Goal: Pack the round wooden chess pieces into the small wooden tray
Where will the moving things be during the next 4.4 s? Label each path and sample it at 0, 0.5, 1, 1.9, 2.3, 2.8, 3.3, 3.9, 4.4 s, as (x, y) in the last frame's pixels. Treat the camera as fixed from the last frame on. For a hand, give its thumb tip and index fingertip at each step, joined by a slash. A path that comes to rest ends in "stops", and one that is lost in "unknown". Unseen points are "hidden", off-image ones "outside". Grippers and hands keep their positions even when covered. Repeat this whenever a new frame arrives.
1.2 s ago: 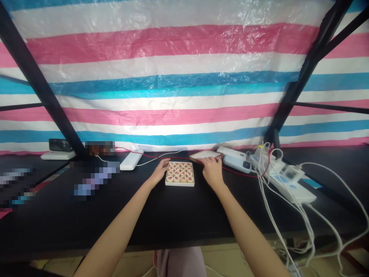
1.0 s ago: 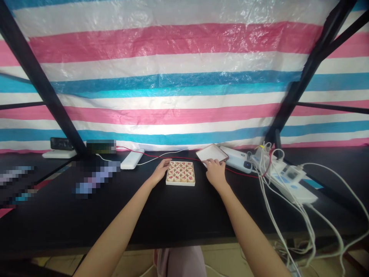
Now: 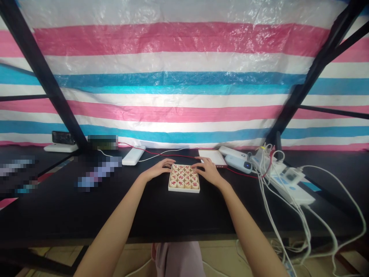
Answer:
square white tray of chess pieces: (184, 178) (178, 182) (177, 183) (170, 179) (169, 179) (169, 181) stops
round wooden chess piece: hidden hidden hidden hidden hidden (183, 175) (189, 167) (187, 167) hidden
left hand: (173, 171)/(176, 162) (169, 172)/(174, 166) (169, 172)/(175, 166) (161, 170)/(167, 162) (161, 170)/(166, 162) (161, 170)/(166, 163) (159, 172)/(163, 162) (159, 172)/(163, 163) (159, 172)/(163, 165)
right hand: (194, 169)/(191, 166) (191, 173)/(187, 170) (190, 174)/(188, 170) (190, 173)/(187, 168) (187, 170)/(184, 167) (182, 178)/(181, 175) (192, 168)/(192, 168) (192, 165)/(190, 165) (177, 184)/(176, 181)

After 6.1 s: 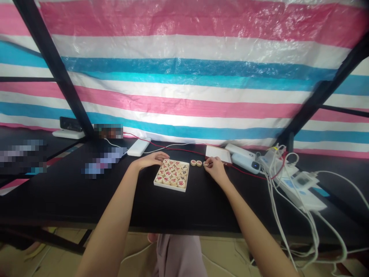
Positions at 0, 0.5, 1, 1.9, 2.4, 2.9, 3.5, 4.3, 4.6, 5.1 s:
round wooden chess piece: hidden hidden (182, 182) (210, 163) stops
round wooden chess piece: hidden hidden hidden hidden hidden (178, 168) (188, 165) stops
left hand: (165, 165)/(170, 158) (164, 165)/(170, 157) (164, 165)/(170, 158) (165, 164)/(170, 158) (164, 164)/(170, 158) (161, 166)/(167, 158) (162, 165)/(167, 160) (161, 164)/(166, 160) (158, 156)/(159, 151) (160, 155)/(161, 152)
right hand: (208, 167)/(207, 164) (208, 165)/(205, 158) (180, 188)/(180, 183) (210, 162)/(210, 162) (210, 159)/(208, 157) (182, 173)/(175, 172) (190, 166)/(193, 167) (195, 166)/(192, 163) (180, 168)/(176, 163) (178, 168)/(176, 165)

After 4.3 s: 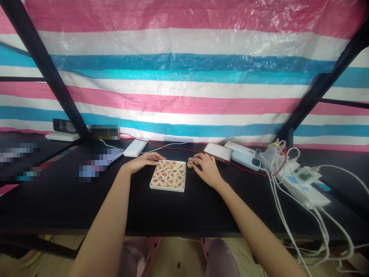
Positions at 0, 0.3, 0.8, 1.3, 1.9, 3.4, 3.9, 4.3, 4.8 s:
round wooden chess piece: hidden (174, 166) (177, 166) (200, 166) (196, 166) stops
left hand: (159, 164)/(163, 160) (155, 156)/(156, 151) (157, 155)/(159, 153) (158, 155)/(159, 153) (160, 158)/(165, 158) stops
right hand: (194, 165)/(190, 162) (178, 168)/(174, 163) (176, 168)/(174, 165) (201, 167)/(201, 166) (198, 168)/(195, 168) (204, 160)/(206, 162) (204, 165)/(205, 167) (172, 190)/(169, 185) (173, 191)/(176, 190)

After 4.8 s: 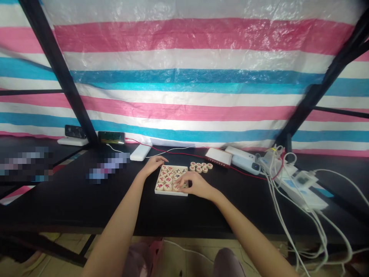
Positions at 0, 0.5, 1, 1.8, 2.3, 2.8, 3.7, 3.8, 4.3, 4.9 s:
round wooden chess piece: (178, 185) (210, 165) (210, 169) stops
round wooden chess piece: hidden hidden hidden (174, 170) (190, 165) (191, 175) stops
round wooden chess piece: hidden hidden hidden hidden hidden hidden (168, 177) (168, 177) (196, 170) (199, 173)
left hand: (163, 163)/(168, 162) (165, 163)/(168, 163) (168, 165)/(170, 165) (169, 165)/(168, 169) (168, 167)/(168, 169) stops
right hand: (177, 191)/(180, 191) (211, 160)/(213, 163) (210, 169)/(211, 171) (173, 172)/(172, 172) (190, 166)/(190, 164) (191, 178)/(191, 178) (174, 183)/(166, 181) (172, 183)/(167, 182) (194, 171)/(195, 167) (199, 175)/(200, 176)

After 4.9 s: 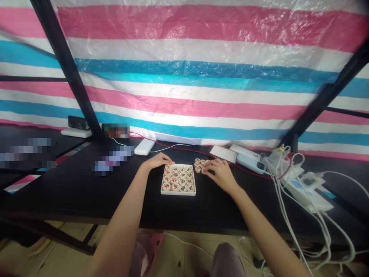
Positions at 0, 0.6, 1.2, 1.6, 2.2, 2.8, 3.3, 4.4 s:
round wooden chess piece: hidden (175, 177) (211, 171) stops
round wooden chess piece: hidden hidden hidden hidden (173, 185) (216, 173) hidden (215, 174)
right hand: (204, 171)/(205, 173) (177, 184)/(176, 183) (212, 170)/(215, 171) (208, 170)/(208, 171) (171, 187)/(174, 185) (216, 172)/(218, 174) (197, 179)/(193, 176) (179, 190)/(183, 191)

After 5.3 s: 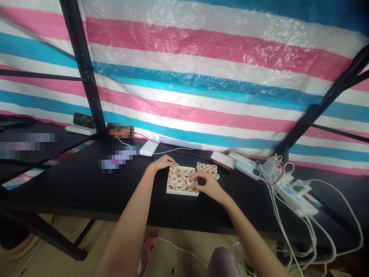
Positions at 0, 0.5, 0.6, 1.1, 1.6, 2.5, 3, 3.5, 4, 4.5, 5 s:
round wooden chess piece: (190, 183) (201, 179) stops
round wooden chess piece: hidden hidden hidden hidden (175, 179) (202, 177) (210, 181) (207, 178) stops
round wooden chess piece: hidden hidden hidden hidden hidden hidden hidden hidden hidden (182, 178) (217, 186)
right hand: (192, 185)/(191, 181) (202, 181)/(202, 181) (202, 181)/(202, 181) (205, 178)/(202, 176) (173, 186)/(173, 183) (205, 178)/(204, 177) (212, 181)/(213, 184) (213, 181)/(208, 179) (173, 181)/(168, 175) (183, 182)/(181, 178) (218, 187)/(217, 187)

